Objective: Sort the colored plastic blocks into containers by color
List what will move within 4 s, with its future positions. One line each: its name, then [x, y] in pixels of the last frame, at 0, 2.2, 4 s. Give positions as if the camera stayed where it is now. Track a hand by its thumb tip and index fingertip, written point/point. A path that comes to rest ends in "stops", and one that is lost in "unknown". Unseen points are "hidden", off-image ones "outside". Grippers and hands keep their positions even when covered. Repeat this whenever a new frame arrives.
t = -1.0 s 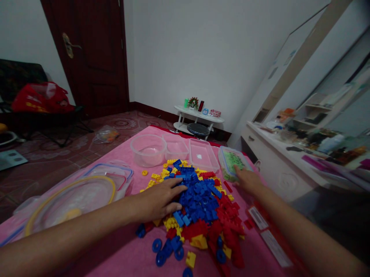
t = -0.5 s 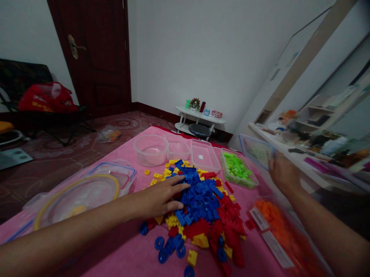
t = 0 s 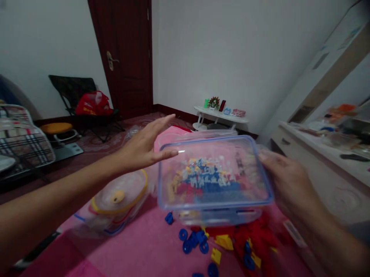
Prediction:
clear lid with blue rim: [214, 174] [120, 184] [120, 184]
clear rectangular container: hidden [264, 171] [196, 200]
bunch of green blocks: hidden [263, 168] [194, 208]
left hand: [177, 153]/[177, 119] [141, 220]/[158, 194] [166, 156]/[173, 153]
right hand: [254, 154]/[248, 151] [264, 184]/[265, 184] [224, 257]/[219, 261]

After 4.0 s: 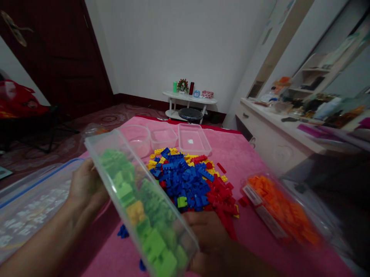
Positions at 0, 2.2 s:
clear rectangular container: [142, 204] [234, 138]
bunch of green blocks: [145, 212] [173, 196]
left hand: [107, 156]/[120, 150] [166, 183]/[156, 155]
right hand: [167, 272]/[168, 271] [238, 132]/[237, 135]

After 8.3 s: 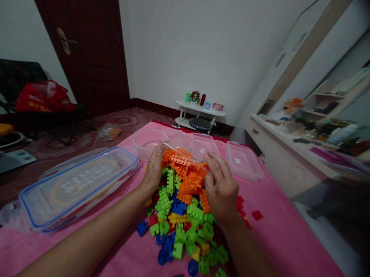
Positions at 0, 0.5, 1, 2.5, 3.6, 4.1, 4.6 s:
clear box with white labels: [188, 160] [205, 148] [266, 161] [277, 203] stops
small clear container: [180, 142] [180, 142] [180, 142] [180, 142] [179, 140] [188, 141] [193, 137]
bunch of orange blocks: [188, 173] [192, 181] stops
right hand: [215, 172]/[207, 156] [234, 171]/[229, 151] [296, 182]/[291, 166] [234, 171]/[227, 172] [229, 169]/[228, 165] [223, 165]/[220, 168] [222, 165]/[221, 170]

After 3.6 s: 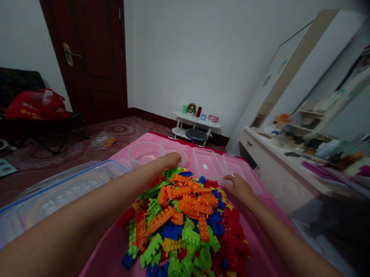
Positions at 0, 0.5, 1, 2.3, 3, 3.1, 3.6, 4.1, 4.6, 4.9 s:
round clear container: [146, 154] [146, 154] hidden [165, 145] stops
small clear container: [175, 154] [183, 156] [189, 157] stops
bunch of orange blocks: [186, 200] [186, 200] [186, 200] [186, 200] [189, 180] [190, 177] [185, 178] [185, 178] hidden hidden
pile of mixed colored blocks: [186, 223] [186, 223] [186, 223] [186, 223] [185, 221] [185, 220] [187, 223] [188, 213] [185, 215] [184, 212]
right hand: [225, 183]/[224, 179] [219, 180]/[216, 182] [218, 179]/[217, 184] [220, 174]/[222, 167] [195, 208]/[197, 186] [196, 193]/[198, 179] [232, 271]/[236, 224] [202, 218]/[211, 190] [210, 194]/[208, 176] unknown

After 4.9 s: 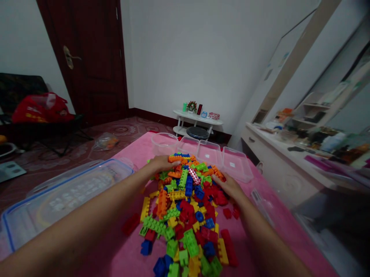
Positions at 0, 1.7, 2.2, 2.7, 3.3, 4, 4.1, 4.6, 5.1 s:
pile of mixed colored blocks: [186, 208] [188, 208] [189, 197] [189, 191] [189, 196] [191, 198] [190, 196] [193, 200] [192, 203]
left hand: [180, 163]/[170, 159] [198, 205]/[197, 172] outside/[187, 241] [186, 184]/[188, 173] [191, 194]/[191, 174] [174, 243]/[175, 199] [178, 239]/[180, 201] [170, 161]/[161, 158] [177, 162]/[166, 163]

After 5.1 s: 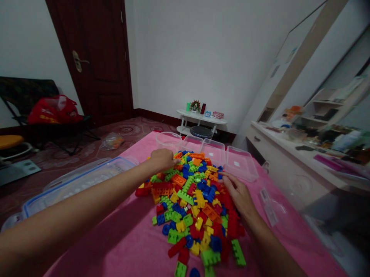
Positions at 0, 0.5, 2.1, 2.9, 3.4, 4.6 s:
pile of mixed colored blocks: [195, 202] [193, 204] [190, 211] [190, 197] [188, 193] [194, 195]
left hand: [181, 160]/[170, 162] [199, 161]/[198, 154] [197, 169]/[197, 165] [194, 200]/[194, 177] [143, 244]/[152, 205] [171, 164]/[167, 160]
right hand: [223, 177]/[219, 174] [198, 160]/[199, 154] unknown

